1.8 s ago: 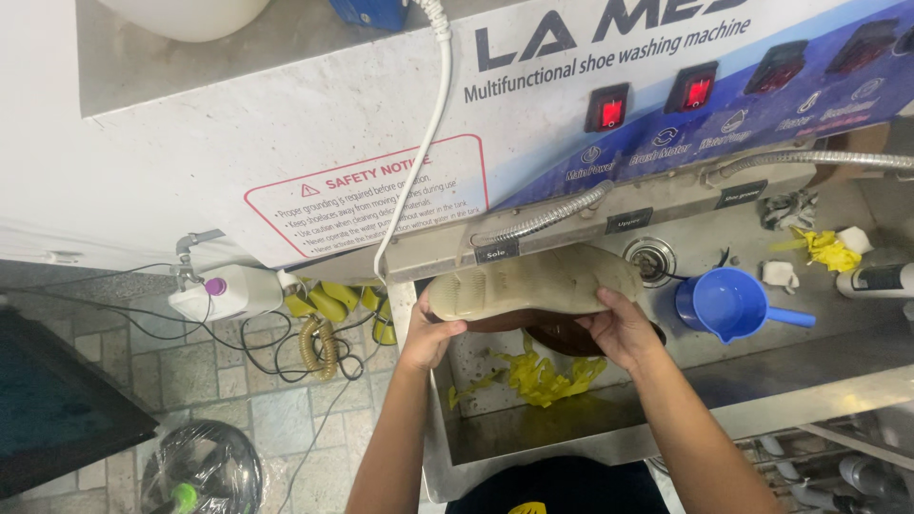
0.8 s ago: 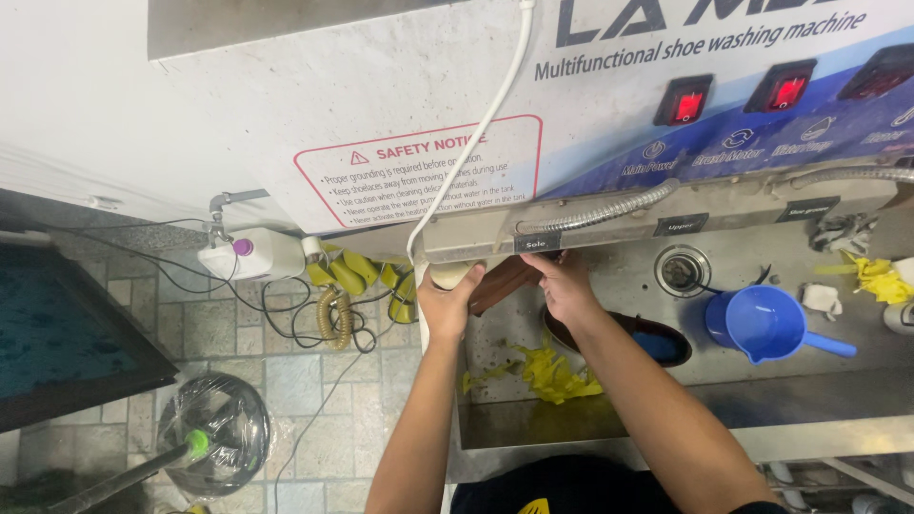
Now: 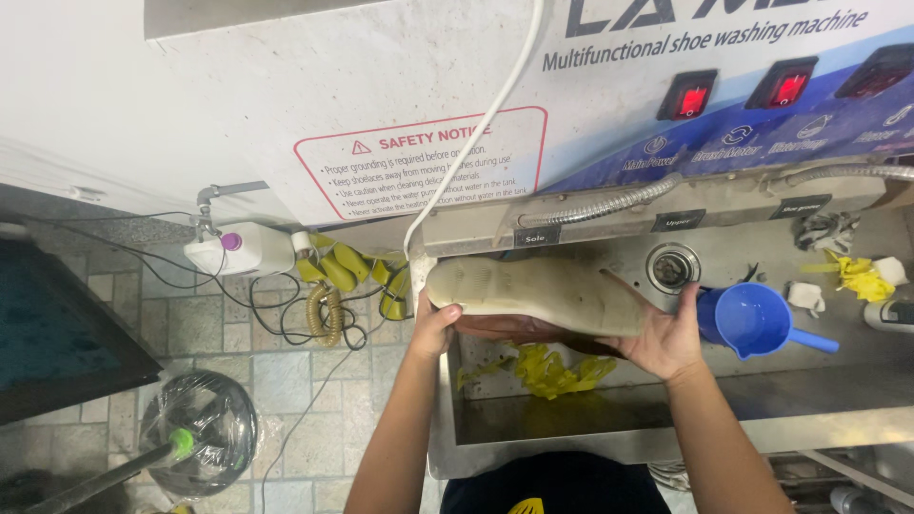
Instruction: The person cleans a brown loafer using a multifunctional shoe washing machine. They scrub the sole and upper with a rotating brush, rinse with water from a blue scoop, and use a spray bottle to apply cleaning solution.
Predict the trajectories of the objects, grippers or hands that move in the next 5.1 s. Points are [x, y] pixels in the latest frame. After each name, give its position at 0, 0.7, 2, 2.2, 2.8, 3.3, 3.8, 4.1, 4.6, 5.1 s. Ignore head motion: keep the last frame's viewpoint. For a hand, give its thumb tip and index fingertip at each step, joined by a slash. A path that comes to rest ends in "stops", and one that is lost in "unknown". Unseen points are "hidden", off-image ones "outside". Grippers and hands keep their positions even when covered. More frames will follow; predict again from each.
brown loafer with cream sole: [534, 301] [525, 287] [677, 309] [667, 303] [650, 299] [681, 263] stops
blue plastic water scoop: [751, 318] [751, 318] [765, 335] [753, 321] outside outside outside outside outside outside
left hand: [457, 310]/[460, 267] [460, 233]/[490, 228] [665, 333]/[619, 289] [669, 301]/[620, 286] [639, 283]/[610, 300] [827, 267]/[778, 254] outside outside outside [842, 225]/[884, 217]
right hand: [698, 293]/[613, 285] [539, 299]/[528, 276] [767, 363]/[789, 339] [753, 354]/[762, 331] outside outside outside outside outside outside

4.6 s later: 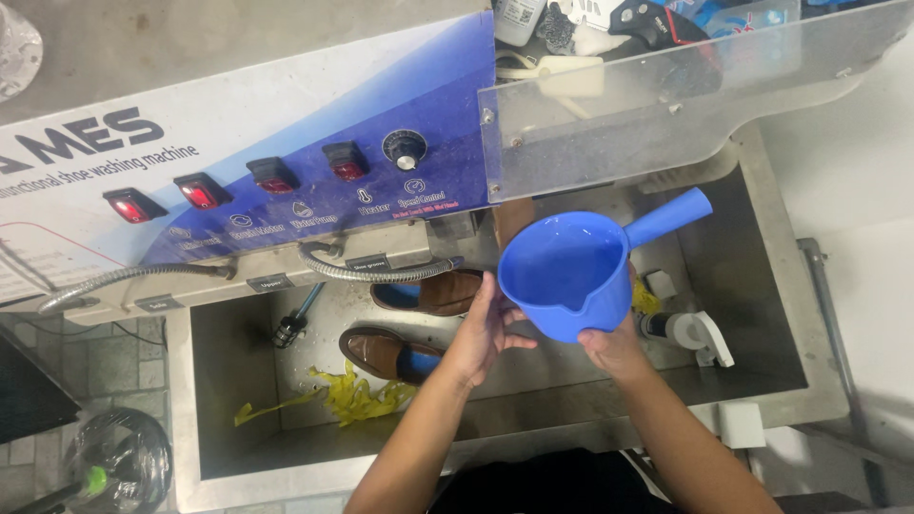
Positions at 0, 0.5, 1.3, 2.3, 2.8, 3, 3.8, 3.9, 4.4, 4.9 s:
blue plastic water scoop: [567, 274] [553, 274] [548, 270] [549, 267] [551, 266] [551, 265] [555, 260] stops
left hand: [486, 275]/[529, 279] [471, 259]/[505, 249] [469, 260]/[501, 246] [469, 255]/[506, 237] [468, 256]/[505, 241] [468, 255]/[505, 241] [464, 258]/[492, 252] [464, 258]/[491, 253] [457, 261]/[486, 253] [456, 258]/[492, 248]
right hand: [581, 334]/[607, 254] [564, 333]/[605, 248] [558, 328]/[611, 244] [557, 327]/[612, 244] [557, 328]/[612, 242] [557, 324]/[613, 241] [561, 321]/[619, 235] [561, 321]/[620, 233] [565, 318]/[618, 227] [564, 320]/[618, 225]

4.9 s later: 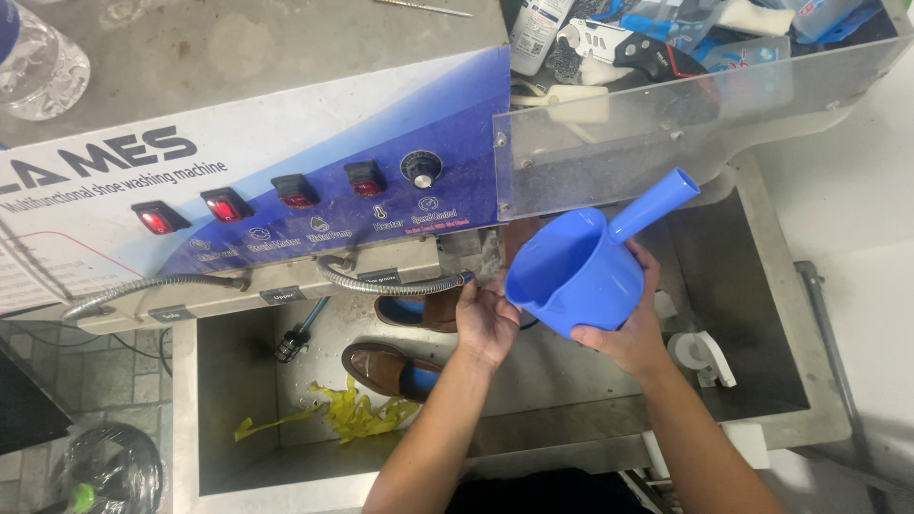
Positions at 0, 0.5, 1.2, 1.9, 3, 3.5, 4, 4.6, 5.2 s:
brown loafer with cream sole: [426, 310] [426, 310] [426, 310] [426, 310] [426, 310] [426, 310] [426, 310] [464, 299] [527, 323]
blue plastic water scoop: [576, 273] [581, 276] [578, 274] [580, 276] [577, 278] [566, 312] [555, 327] [594, 299] [595, 295]
left hand: [470, 275]/[505, 265] [469, 280]/[484, 271] [501, 266]/[510, 264] [503, 267]/[513, 266] [503, 269]/[514, 266] [531, 301]/[556, 313] [488, 322]/[437, 311] [446, 317]/[436, 316] [493, 329]/[505, 334]
right hand: [579, 334]/[629, 244] [583, 331]/[636, 246] [573, 327]/[632, 250] [575, 332]/[634, 253] [569, 328]/[633, 256] [584, 367]/[610, 298] [603, 312]/[596, 316] [651, 312]/[635, 295] [550, 340]/[532, 334]

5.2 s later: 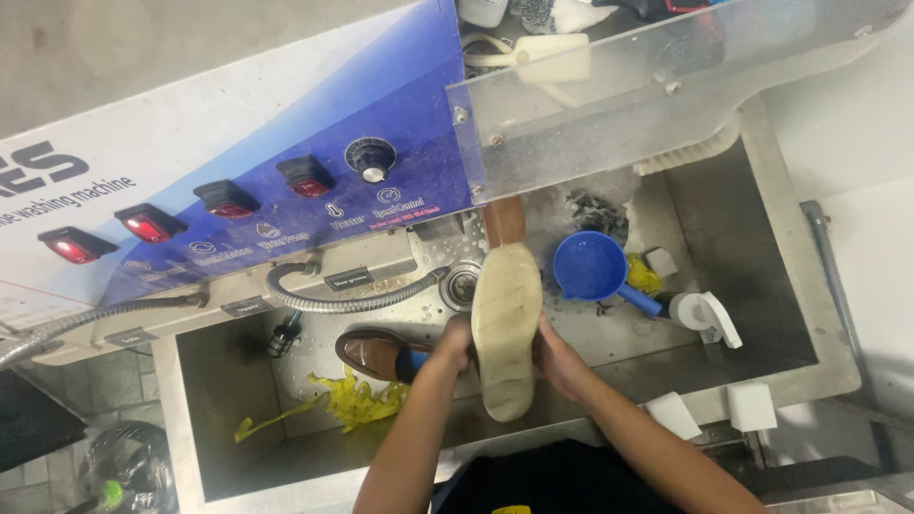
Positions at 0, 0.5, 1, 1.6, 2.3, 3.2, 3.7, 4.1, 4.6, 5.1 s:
brown loafer with cream sole: [507, 328] [517, 307] [538, 328] [513, 313] [508, 316] [497, 296] [499, 292] [517, 306] [518, 339] [516, 297]
left hand: [483, 308]/[497, 312] [454, 239]/[508, 235] [514, 275]/[486, 251] [511, 266]/[478, 229] [516, 293]/[478, 234] [482, 262]/[466, 241] [477, 259]/[464, 245] [463, 339]/[446, 315] [524, 411]/[477, 336] [531, 314]/[492, 282]
right hand: [542, 320]/[524, 311] [546, 324]/[535, 304] [552, 383]/[557, 323] [528, 348]/[537, 290] [531, 374]/[540, 303] [523, 321]/[524, 271] [534, 304]/[528, 271] [608, 277]/[589, 257] [532, 317]/[543, 268] [519, 233]/[510, 227]

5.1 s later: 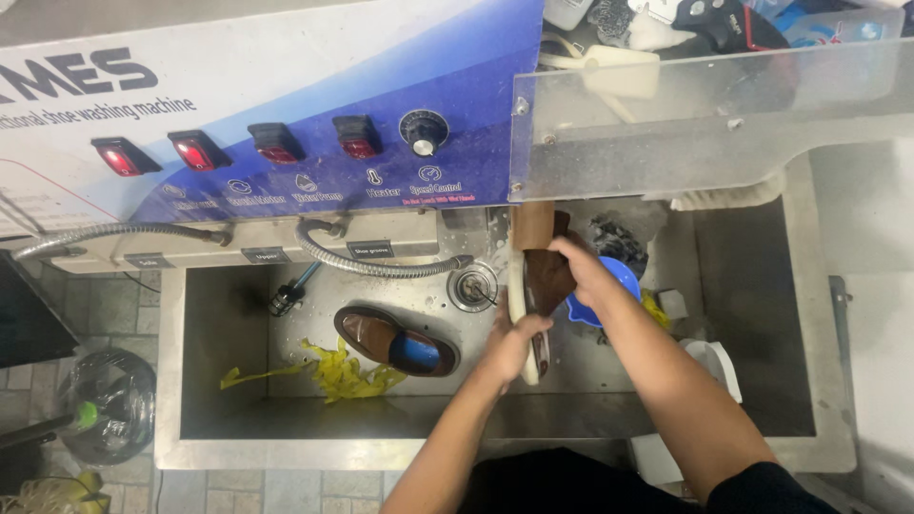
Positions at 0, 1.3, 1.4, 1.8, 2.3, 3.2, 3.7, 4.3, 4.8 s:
brown loafer with cream sole: [540, 293] [546, 287] [544, 295] [537, 271] [542, 305] [566, 325] [558, 328] [552, 323] [550, 318]
left hand: [546, 317]/[512, 280] [564, 341]/[507, 290] [564, 354]/[508, 299] [551, 307]/[502, 269] [568, 374]/[506, 310] [559, 299]/[554, 282] [559, 292]/[548, 276] [554, 308]/[546, 270] [552, 319]/[547, 277]
right hand: [548, 239]/[540, 231] [570, 257]/[557, 246] [571, 265]/[560, 254] [560, 226]/[550, 220] [567, 270]/[556, 257] [584, 291]/[571, 282] [574, 263]/[563, 258] [569, 280]/[558, 271] [565, 293]/[555, 282]

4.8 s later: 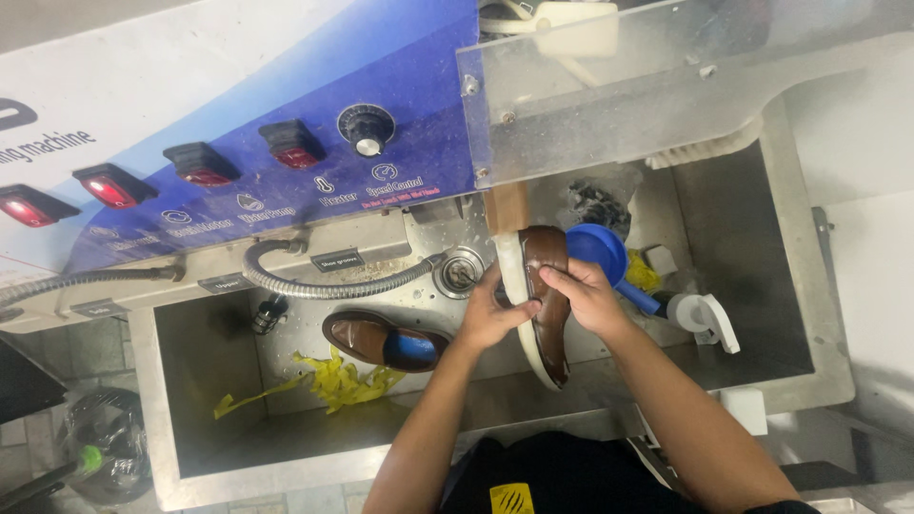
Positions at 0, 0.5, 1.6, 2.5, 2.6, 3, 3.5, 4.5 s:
brown loafer with cream sole: [536, 300] [529, 282] [510, 309] [496, 288] [499, 303] [491, 278] [495, 292] [512, 312]
left hand: [537, 302]/[526, 258] [535, 308]/[518, 259] [456, 274]/[456, 256] [467, 274]/[468, 258] [474, 288]/[472, 270] [463, 251]/[464, 241] [471, 280]/[479, 262] [459, 336]/[460, 254]
right hand: [546, 270]/[535, 260] [539, 308]/[530, 296] [537, 319]/[524, 339] [498, 302]/[513, 254] [504, 319]/[518, 267] [500, 274]/[505, 244] [507, 311]/[511, 259] [572, 375]/[553, 276]

